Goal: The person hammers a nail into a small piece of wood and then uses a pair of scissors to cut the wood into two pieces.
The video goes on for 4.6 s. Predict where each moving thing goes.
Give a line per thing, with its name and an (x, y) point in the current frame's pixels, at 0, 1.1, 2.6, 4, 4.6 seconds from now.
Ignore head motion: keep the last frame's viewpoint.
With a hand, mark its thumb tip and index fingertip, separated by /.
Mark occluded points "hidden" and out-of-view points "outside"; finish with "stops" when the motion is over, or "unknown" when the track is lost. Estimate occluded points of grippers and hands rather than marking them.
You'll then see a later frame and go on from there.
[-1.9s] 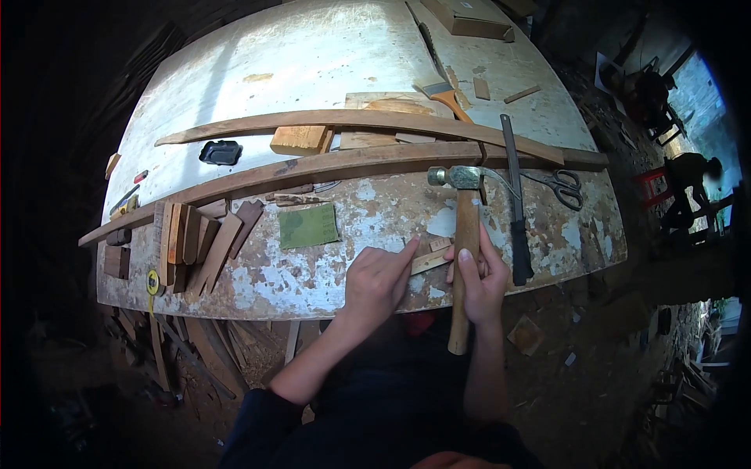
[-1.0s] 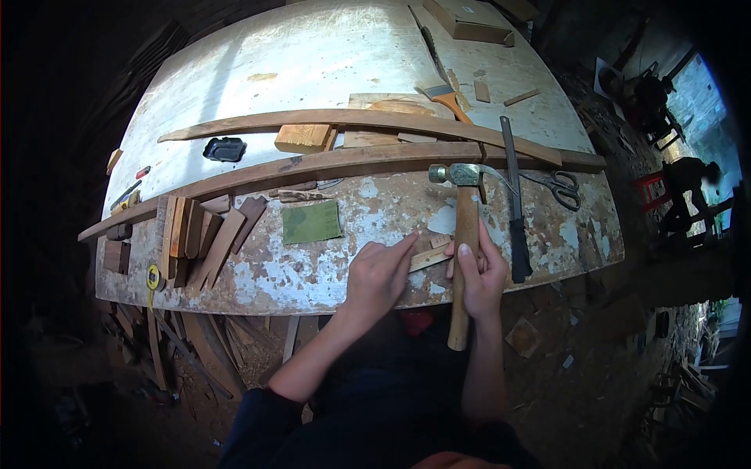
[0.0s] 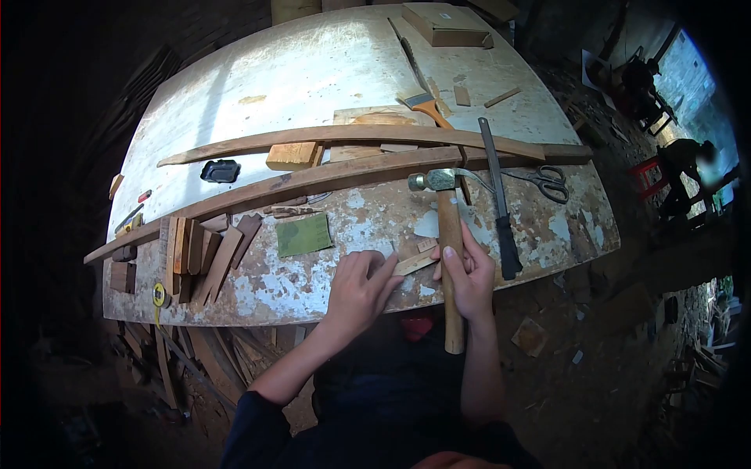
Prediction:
claw hammer with wooden handle: (451, 240) (441, 228) (442, 229) (443, 229) (479, 260)
left hand: (398, 281)/(395, 256) (392, 278)/(387, 270) (384, 267)/(386, 262) (393, 275)/(396, 268) (392, 271)/(392, 245)
right hand: (445, 250)/(453, 215) (434, 230)/(443, 197) (434, 227)/(444, 196) (434, 229)/(444, 195) (457, 279)/(472, 232)

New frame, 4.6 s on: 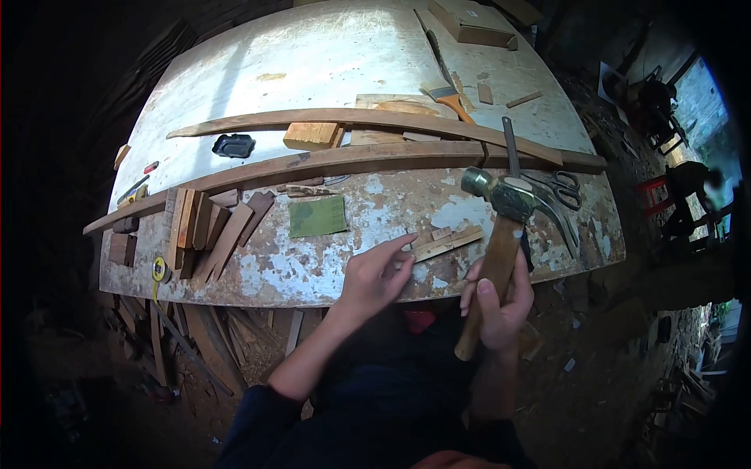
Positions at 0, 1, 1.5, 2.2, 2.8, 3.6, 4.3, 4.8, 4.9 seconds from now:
claw hammer with wooden handle: (500, 256) (450, 306) (478, 308) (448, 310) (485, 326) (490, 233) (480, 234) stops
small pale wooden strip: (441, 245) (416, 255) (423, 251) (422, 254) (430, 252) (428, 259) (436, 257) stops
left hand: (408, 260)/(412, 234) (408, 262)/(409, 224) (411, 261)/(405, 218) (412, 268)/(396, 214) (412, 272)/(397, 218) (418, 270)/(407, 228) (421, 247)/(413, 228) (410, 242)/(410, 218) (408, 241)/(407, 219)
right hand: (477, 273)/(494, 228) (439, 323)/(446, 277) (465, 323)/(472, 274) (438, 319)/(443, 289) (477, 345)/(476, 297) (485, 224)/(494, 196) (471, 226)/(484, 199) stops

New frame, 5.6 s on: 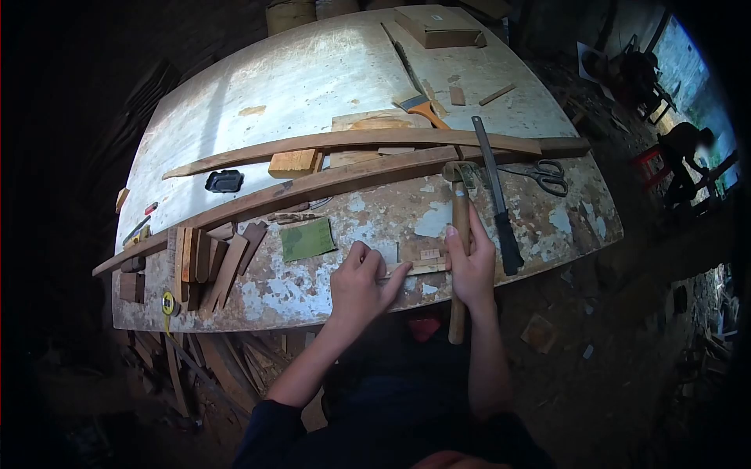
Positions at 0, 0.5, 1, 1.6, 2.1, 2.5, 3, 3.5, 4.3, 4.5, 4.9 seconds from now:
claw hammer with wooden handle: (461, 237) (456, 239) (456, 239) (451, 240) (458, 239) (498, 261) (529, 227) (550, 194) (551, 200) stops
small pale wooden strip: (421, 267) (423, 269) (422, 269) (413, 274) (412, 272) (396, 259) (393, 267) (393, 266) (432, 295) (443, 286) (443, 285)
narrow hand saw with black handle: (498, 197) (498, 197) (498, 197) (498, 197) (498, 197) (498, 197) (498, 197) (498, 197) (511, 236) (521, 257) (480, 283)
left hand: (397, 261)/(381, 269) (409, 267)/(392, 277) (404, 265)/(387, 274) (352, 237)/(333, 253) (384, 293)/(385, 271) (355, 267)/(352, 252) (357, 286)/(349, 273) (357, 285)/(349, 271) (399, 316)/(394, 299) (408, 306)/(404, 289) (407, 320)/(401, 297)
right hand: (450, 230)/(462, 202) (442, 232)/(459, 198) (440, 231)/(458, 194) (438, 232)/(454, 194) (446, 231)/(456, 201) (499, 246)/(511, 216) (518, 221)/(537, 193) (544, 189)/(559, 169) (524, 278)/(526, 271) (509, 307)/(506, 303) (472, 341)/(476, 333)

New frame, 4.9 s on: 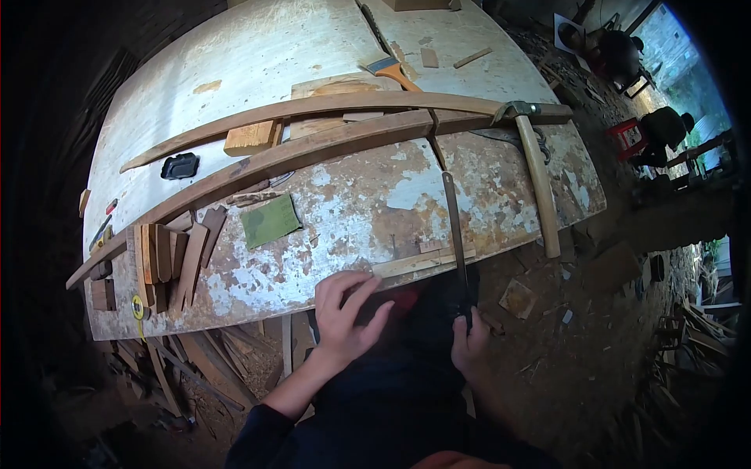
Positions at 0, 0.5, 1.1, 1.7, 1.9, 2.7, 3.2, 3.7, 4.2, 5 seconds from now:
small pale wooden strip: (422, 264) (433, 264) (440, 260) (439, 256) (442, 259) (449, 270) (450, 269) (444, 259) (452, 278) (447, 274)
narrow hand saw with black handle: (460, 256) (453, 265) (455, 260) (449, 265) (450, 286) (463, 274) (460, 279) (453, 267) (467, 279) (460, 288)
left hand: (386, 303)/(377, 280) (400, 288)/(393, 265) (430, 278)/(429, 259) (425, 272)/(424, 252) (426, 275)/(426, 255) (435, 285)/(439, 267) (436, 286)/(439, 268) (428, 282)/(431, 262) (439, 293)/(444, 276) (433, 289)/(435, 270)

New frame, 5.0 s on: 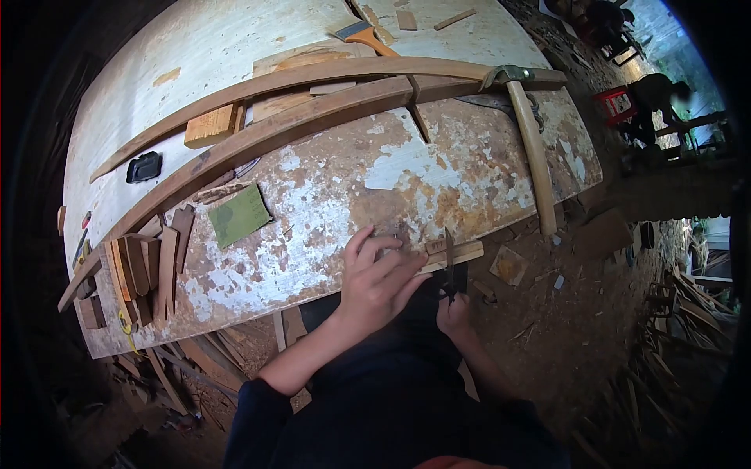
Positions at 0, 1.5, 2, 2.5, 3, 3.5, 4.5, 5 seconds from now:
small pale wooden strip: (437, 260) (435, 243) (437, 244) (438, 238) (432, 231) (442, 240) (442, 254) (441, 253)
narrow hand saw with black handle: (451, 266) (448, 263) (447, 266) (447, 266) (454, 267) (486, 259) (449, 246) (455, 252)
left hand: (422, 277)/(423, 258) (422, 265)/(421, 243) (422, 264)/(425, 246) (426, 265)/(430, 251) (423, 251)/(415, 215) (424, 255)/(427, 234) (432, 267)/(424, 243) (431, 272)/(425, 247)
right hand: (438, 293)/(438, 288) (442, 300)/(446, 290) (449, 309)/(453, 298) (449, 309)/(454, 299) (451, 311)/(456, 301) (470, 303)/(471, 291) (448, 304)/(452, 293) (444, 308)/(448, 300)

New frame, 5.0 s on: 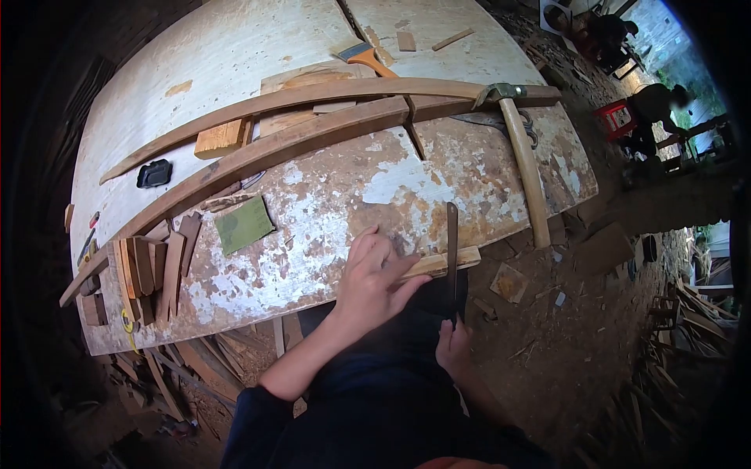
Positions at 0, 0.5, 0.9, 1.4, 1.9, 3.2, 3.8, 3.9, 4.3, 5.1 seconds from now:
narrow hand saw with black handle: (452, 266) (452, 267) (445, 256) (444, 267) (448, 287) (449, 255) (453, 257) (450, 271) (452, 256) (451, 262)
right hand: (440, 321)/(444, 313) (441, 316)/(443, 311) (441, 307)/(440, 302) (439, 312)/(439, 313) (442, 320)/(443, 317) (439, 299)/(440, 300) (438, 299)/(436, 297) (440, 305)/(440, 303) (442, 308)/(442, 308) (443, 305)/(445, 307)

